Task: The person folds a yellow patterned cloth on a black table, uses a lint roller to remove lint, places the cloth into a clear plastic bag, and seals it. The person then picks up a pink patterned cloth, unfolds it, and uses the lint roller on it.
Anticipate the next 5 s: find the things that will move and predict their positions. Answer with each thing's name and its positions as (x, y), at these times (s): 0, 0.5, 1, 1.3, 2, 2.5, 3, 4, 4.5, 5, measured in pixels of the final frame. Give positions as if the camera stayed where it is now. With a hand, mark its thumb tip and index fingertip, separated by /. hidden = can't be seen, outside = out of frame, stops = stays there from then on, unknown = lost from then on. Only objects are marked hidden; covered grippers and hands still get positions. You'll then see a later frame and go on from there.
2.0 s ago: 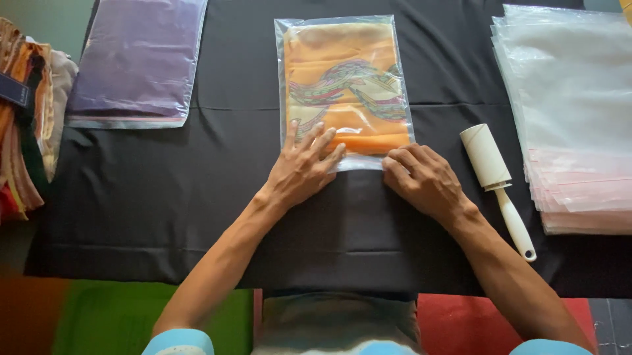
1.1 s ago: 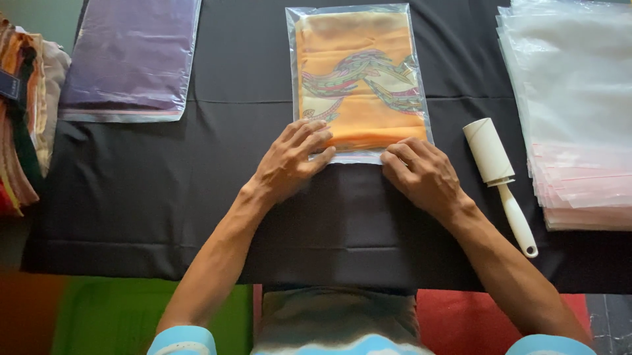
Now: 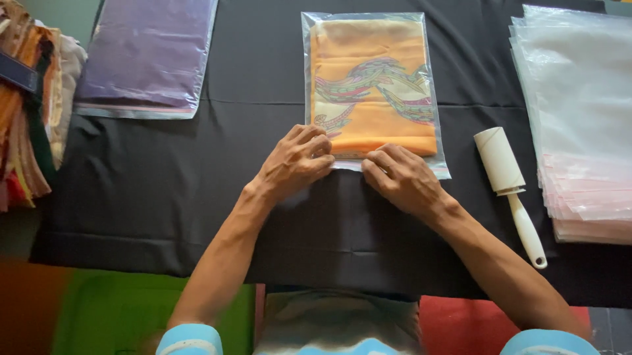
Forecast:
clear plastic bag with yellow patterned cloth: (371, 91) (370, 93) (369, 93) (366, 98) (366, 105) (361, 113) (359, 146) (358, 149) (349, 150) (355, 132)
left hand: (335, 160)/(327, 164) (341, 167)/(332, 167) (336, 169)/(329, 171) (338, 181)/(333, 169) (321, 80)/(303, 72) (296, 96)/(292, 93) (285, 85)/(298, 62) (348, 141)/(349, 102) (319, 103)/(321, 74) (277, 89)/(274, 62)
right hand: (364, 167)/(366, 165) (345, 169)/(349, 169) (354, 172)/(360, 171) (350, 177)/(359, 170) (425, 92)/(442, 92) (419, 97)/(440, 98) (431, 104)/(406, 92) (353, 147)/(348, 115) (356, 171)/(359, 140) unknown

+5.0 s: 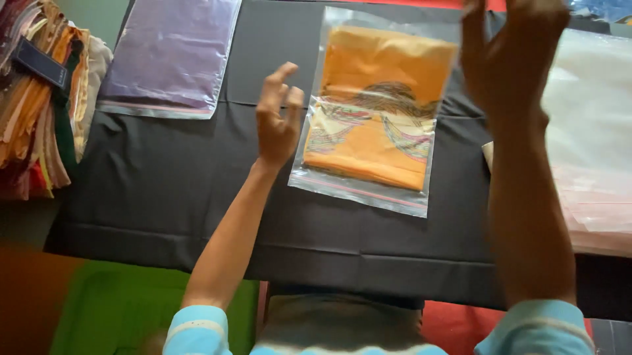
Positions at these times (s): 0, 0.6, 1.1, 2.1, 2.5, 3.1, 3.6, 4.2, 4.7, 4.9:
clear plastic bag with yellow patterned cloth: (367, 138) (375, 118) (388, 100) (396, 103) (398, 104) (384, 105) (371, 134) (330, 161) (330, 156) (336, 166)
left hand: (296, 93)/(294, 68) (361, 162)/(354, 117) (368, 170)/(369, 143) (339, 177)/(344, 181) (341, 176)/(347, 182) (301, 162)/(311, 169) (275, 190)/(288, 198) (261, 214)/(263, 227) (250, 189)/(229, 181) (253, 196)/(237, 186)

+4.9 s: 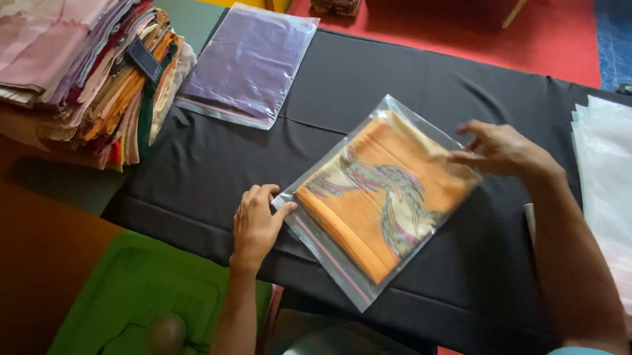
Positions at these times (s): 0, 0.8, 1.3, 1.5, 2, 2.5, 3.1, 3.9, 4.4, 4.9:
clear plastic bag with yellow patterned cloth: (377, 195) (237, 39) (225, 45) (232, 41) (275, 63) stops
pink patterned cloth: (47, 37) (47, 37) (47, 37) (47, 37) (47, 37) (47, 37) (47, 37) (97, 53) (153, 71) (458, 118)
left hand: (293, 207)/(280, 195) (169, 97)/(151, 91) (259, 117)/(236, 93) (262, 109)/(240, 86) (267, 104)/(245, 83) (242, 99)/(207, 78) (149, 111)/(146, 98) unknown
right hand: (449, 161)/(457, 140) outside (294, 113)/(286, 91) (296, 112)/(291, 92) (295, 114)/(293, 96) (309, 145)/(302, 122) (280, 175)/(271, 166) (149, 107)/(147, 96) (257, 57)/(267, 36) unknown

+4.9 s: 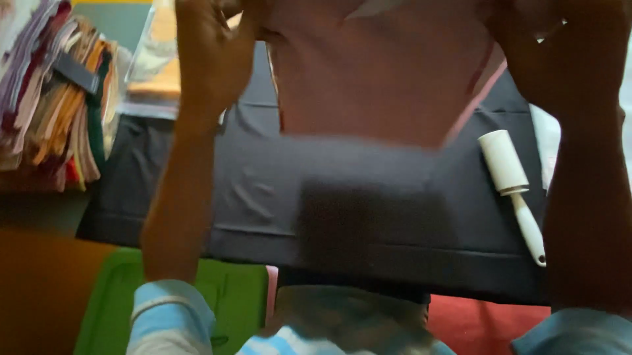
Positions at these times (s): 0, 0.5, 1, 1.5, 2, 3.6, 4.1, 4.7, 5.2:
pink patterned cloth: (380, 67) (379, 150) (379, 154) (378, 153) (382, 151) hidden (363, 141) stops
left hand: outside (298, 201)/(304, 190) (349, 160)/(355, 146) (349, 153)/(361, 127) (338, 146)/(361, 102) (294, 111)/(301, 120) (302, 246)/(310, 237) (302, 170)/(300, 154) (313, 220)/(313, 192)

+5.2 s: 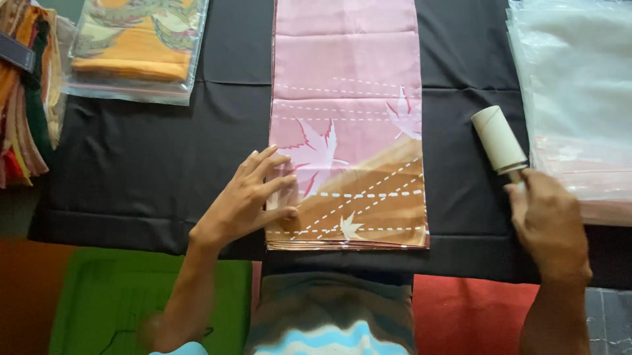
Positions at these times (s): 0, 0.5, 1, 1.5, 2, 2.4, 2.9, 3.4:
white lint roller: (512, 166) (407, 142) (361, 174) (347, 128) (318, 107) (309, 121) (301, 225) (294, 169)
left hand: (296, 211)/(295, 181) (297, 118)/(303, 100) (299, 109)/(303, 87) (286, 93)/(291, 78) (283, 82)/(295, 77) (280, 94)/(283, 80) stops
right hand: (512, 188)/(519, 175) (428, 145)/(425, 140) (397, 188)/(383, 177) (382, 140)/(371, 130) (355, 124)/(347, 114) (350, 139)/(342, 131) (355, 241)/(346, 235) (345, 188)/(334, 180)

